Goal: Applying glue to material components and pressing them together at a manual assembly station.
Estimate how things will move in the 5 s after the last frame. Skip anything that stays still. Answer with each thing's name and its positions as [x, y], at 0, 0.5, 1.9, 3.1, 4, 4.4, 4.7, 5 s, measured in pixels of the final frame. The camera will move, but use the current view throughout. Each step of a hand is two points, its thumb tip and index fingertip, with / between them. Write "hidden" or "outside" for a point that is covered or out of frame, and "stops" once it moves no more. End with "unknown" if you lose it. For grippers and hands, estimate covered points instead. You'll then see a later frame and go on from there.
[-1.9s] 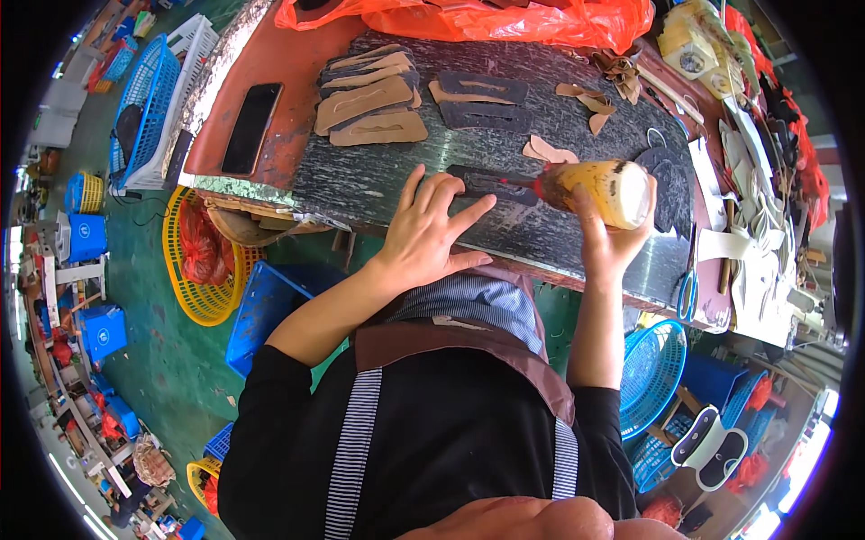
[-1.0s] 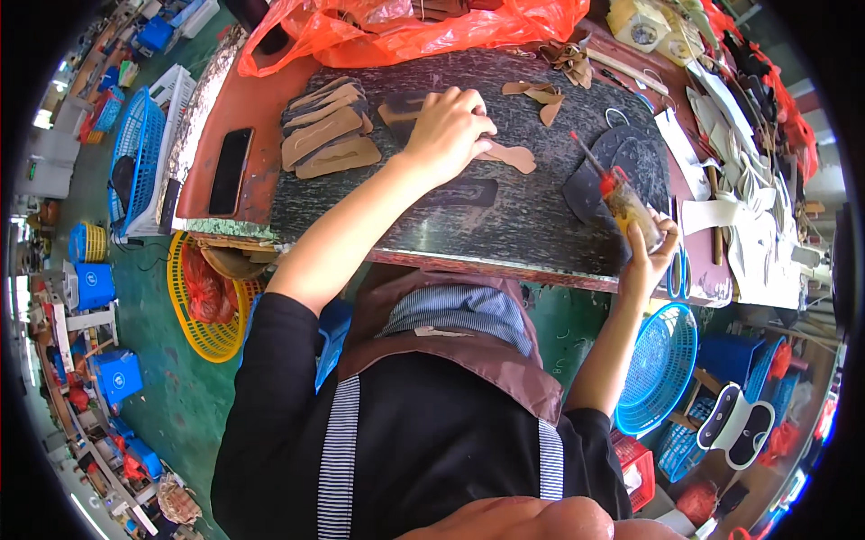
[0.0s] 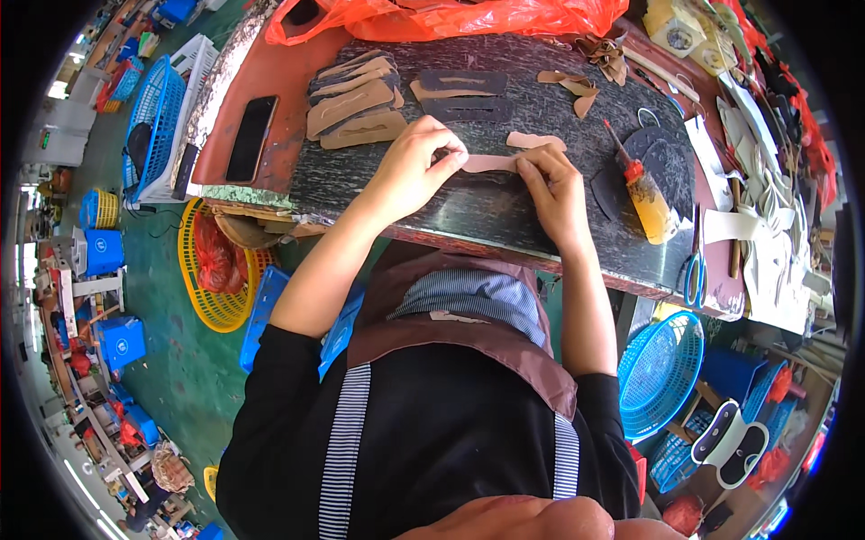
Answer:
yellow glue bottle with red nozzle: [649, 204] [649, 204] [649, 204] [658, 193] [659, 191] [573, 177] stops
dark slotted piece with tan reverse: [484, 185] [479, 182] [356, 102] stops
small wavy tan strip: [489, 163] [480, 175] [354, 98] stops
dark slotted piece with tan reverse: [468, 109] [468, 109] [468, 109] [463, 108] [494, 179] stops
left hand: [460, 164]/[459, 160] [453, 173]/[446, 168] [336, 125]/[337, 107] [449, 113]/[447, 115] [456, 198]/[467, 187] [458, 212]/[465, 195] [461, 214]/[466, 195] unknown
right hand: [512, 175]/[514, 171] [508, 179]/[517, 180] [437, 89]/[424, 60] [659, 213]/[674, 198] [680, 210]/[677, 185] [552, 182]/[593, 148] [548, 180]/[585, 144] [552, 184]/[586, 146]

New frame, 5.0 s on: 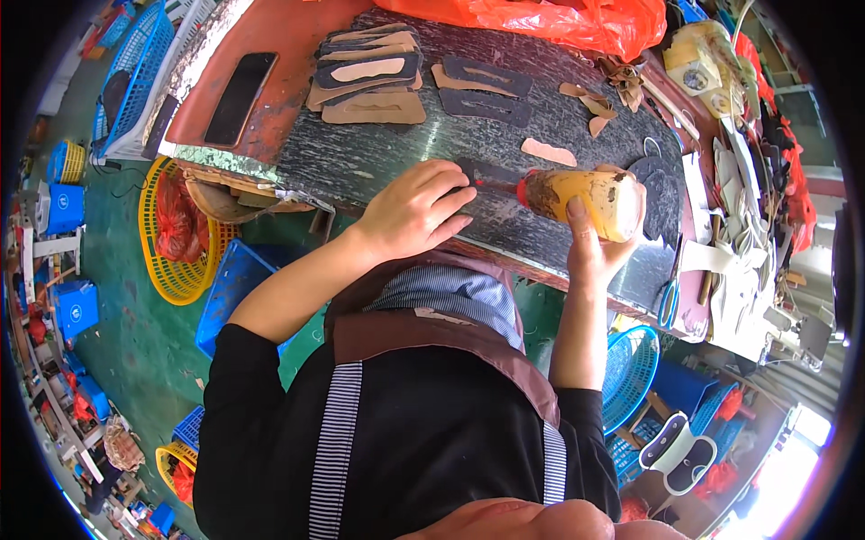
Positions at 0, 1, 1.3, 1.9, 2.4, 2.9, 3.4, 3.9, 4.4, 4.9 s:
yellow glue bottle with red nozzle: [585, 200] [626, 227] [629, 225] [591, 197] [599, 204] [648, 234] stops
small wavy tan strip: [549, 151] [549, 151] [549, 151] [549, 151] [549, 151] [549, 151] [563, 156] [578, 170] [517, 174] [509, 184]
right hand: [571, 202]/[608, 171] [611, 226]/[646, 206] [615, 224]/[651, 207] [573, 199]/[618, 175] [584, 207]/[628, 186] [645, 241]/[679, 233] [643, 242]/[664, 255] [605, 213]/[640, 205] [540, 180]/[545, 180] [531, 189]/[542, 192]

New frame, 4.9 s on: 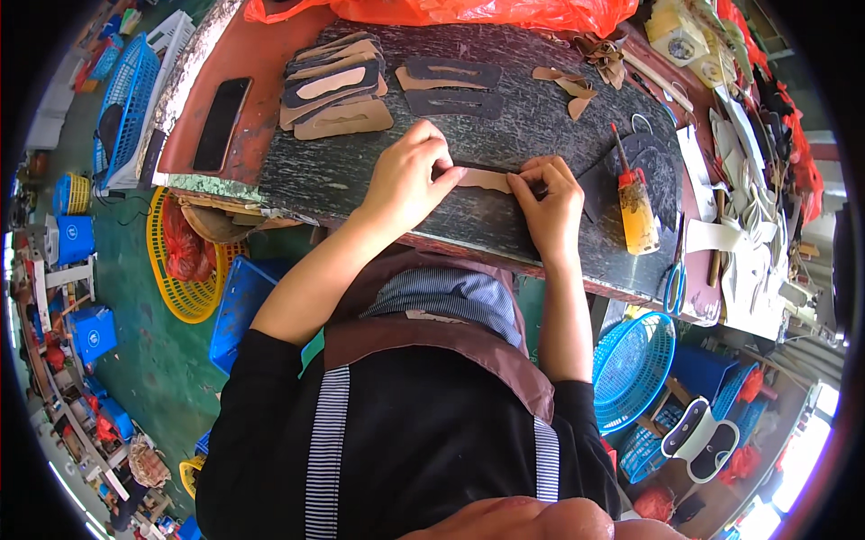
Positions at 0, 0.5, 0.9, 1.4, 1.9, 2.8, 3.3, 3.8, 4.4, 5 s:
yellow glue bottle with red nozzle: [637, 213] [637, 213] [637, 213] [637, 213] [635, 212] [600, 183] [561, 166] [552, 162] [572, 181] [604, 195]
dark slotted piece with tan reverse: [482, 184] [483, 184] [480, 180] [339, 90] stops
dark slotted piece with tan reverse: [453, 72] [453, 72] [453, 72] [453, 72] [451, 72] [482, 166] [471, 163] [466, 163] [472, 163] [480, 165]
left hand: [455, 173]/[443, 171] [449, 183]/[450, 177] [440, 196]/[449, 183] [317, 91]/[324, 78] [417, 77]/[425, 68] [442, 211]/[453, 181] [446, 216]/[454, 179] [449, 216]/[454, 180] [450, 221]/[457, 181] [462, 234]/[476, 178]
right hand: [513, 181]/[525, 183] [504, 192]/[520, 175] [471, 236]/[481, 195] [578, 215]/[602, 188] [622, 230]/[655, 222] [608, 186]/[634, 166] [526, 169]/[582, 137] [521, 169]/[578, 133] [544, 183]/[599, 151] [586, 190]/[628, 170]

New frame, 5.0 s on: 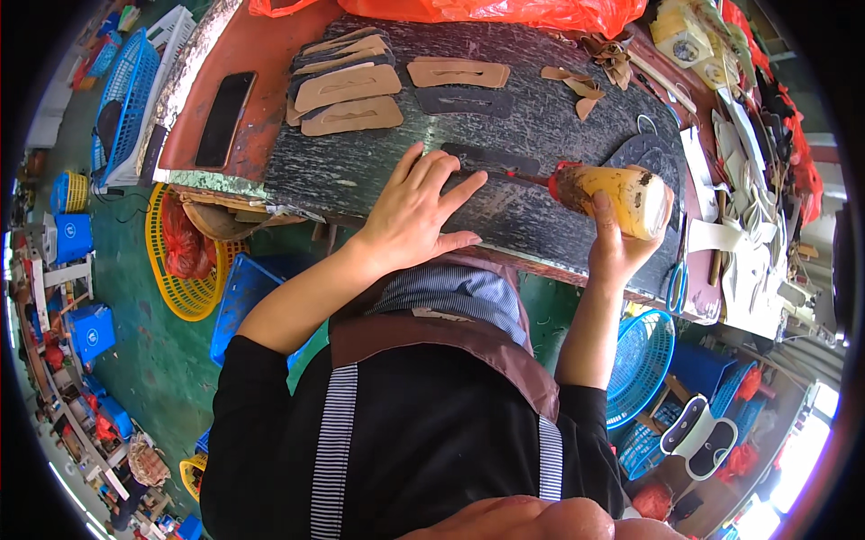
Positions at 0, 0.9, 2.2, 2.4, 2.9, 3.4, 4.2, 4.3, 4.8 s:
yellow glue bottle with red nozzle: [614, 196] [597, 181] [619, 194] [655, 217] [639, 207] stops
small wavy tan strip: [557, 74] [557, 74] [557, 74] [557, 74] [566, 71] [563, 124] [492, 165] [491, 165] [477, 157]
left hand: [470, 232]/[485, 176] [469, 228]/[482, 177] [475, 224]/[474, 180] [485, 203]/[481, 164] [561, 75]/[558, 70] [551, 126]/[555, 125] [462, 156]/[451, 154] [462, 155]/[452, 153] [457, 179]/[467, 166]
right hand: [595, 191]/[636, 171] [578, 182]/[625, 162] [600, 192]/[648, 177] [654, 220]/[689, 214] [637, 223]/[658, 238] [588, 163]/[599, 150] [520, 171]/[532, 173] [520, 171]/[531, 172] [492, 200]/[499, 174]

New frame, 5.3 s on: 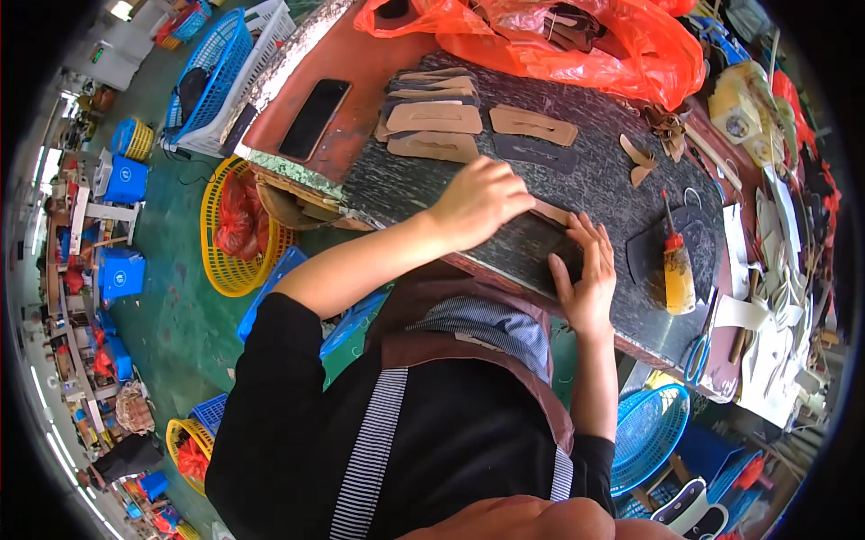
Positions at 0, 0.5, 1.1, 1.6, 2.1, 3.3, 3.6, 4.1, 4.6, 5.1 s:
yellow glue bottle with red nozzle: [677, 275] [677, 275] [675, 276] [703, 286] [626, 235] [638, 247] [647, 259] [662, 267] [632, 240] [655, 257]
dark slotted piece with tan reverse: [543, 215] [449, 115] [438, 114] stops
small wavy tan strip: [546, 211] [446, 114] [438, 112] stops
dark slotted piece with tan reverse: [534, 153] [534, 153] [538, 190] [550, 223] [544, 216] [549, 217] stops
left hand: [518, 209]/[528, 200] [437, 140]/[450, 124] [498, 186]/[506, 181] [512, 235]/[525, 223] [514, 249]/[532, 226] [515, 253]/[529, 228] [515, 257]/[533, 229] stops
right hand: [552, 260]/[569, 236] [598, 262]/[620, 242] [663, 292]/[688, 288] [721, 311]/[725, 285] [604, 235]/[645, 215] [613, 245]/[656, 228] [626, 255]/[668, 239] [649, 264]/[680, 255] [616, 237]/[653, 222] [635, 250]/[675, 239]

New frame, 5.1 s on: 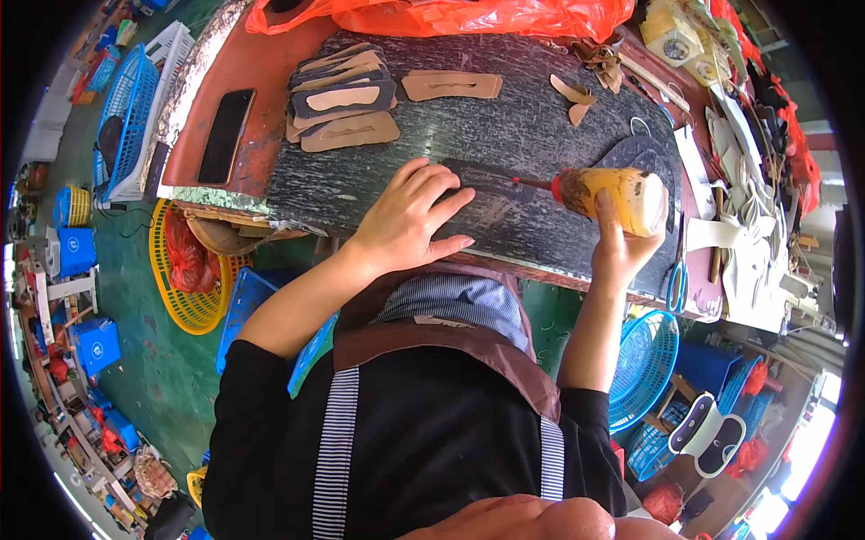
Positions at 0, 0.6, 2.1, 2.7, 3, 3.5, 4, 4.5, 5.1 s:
yellow glue bottle with red nozzle: [612, 197] [637, 216] stops
dark slotted piece with tan reverse: [491, 180] [495, 180] [495, 188] [495, 188] [493, 186] [481, 180] [410, 111] [340, 100] [340, 100]
small wavy tan strip: [570, 90] [570, 90] [518, 161] [489, 177] [489, 180] [477, 173] hidden hidden hidden
right hand: [589, 194]/[630, 174] [624, 216]/[662, 202] [535, 167]/[543, 153] [524, 178]/[529, 183] [520, 184]/[529, 188] [476, 231]/[478, 191] [530, 223]/[551, 184] [637, 225]/[656, 212] [628, 224]/[645, 212]

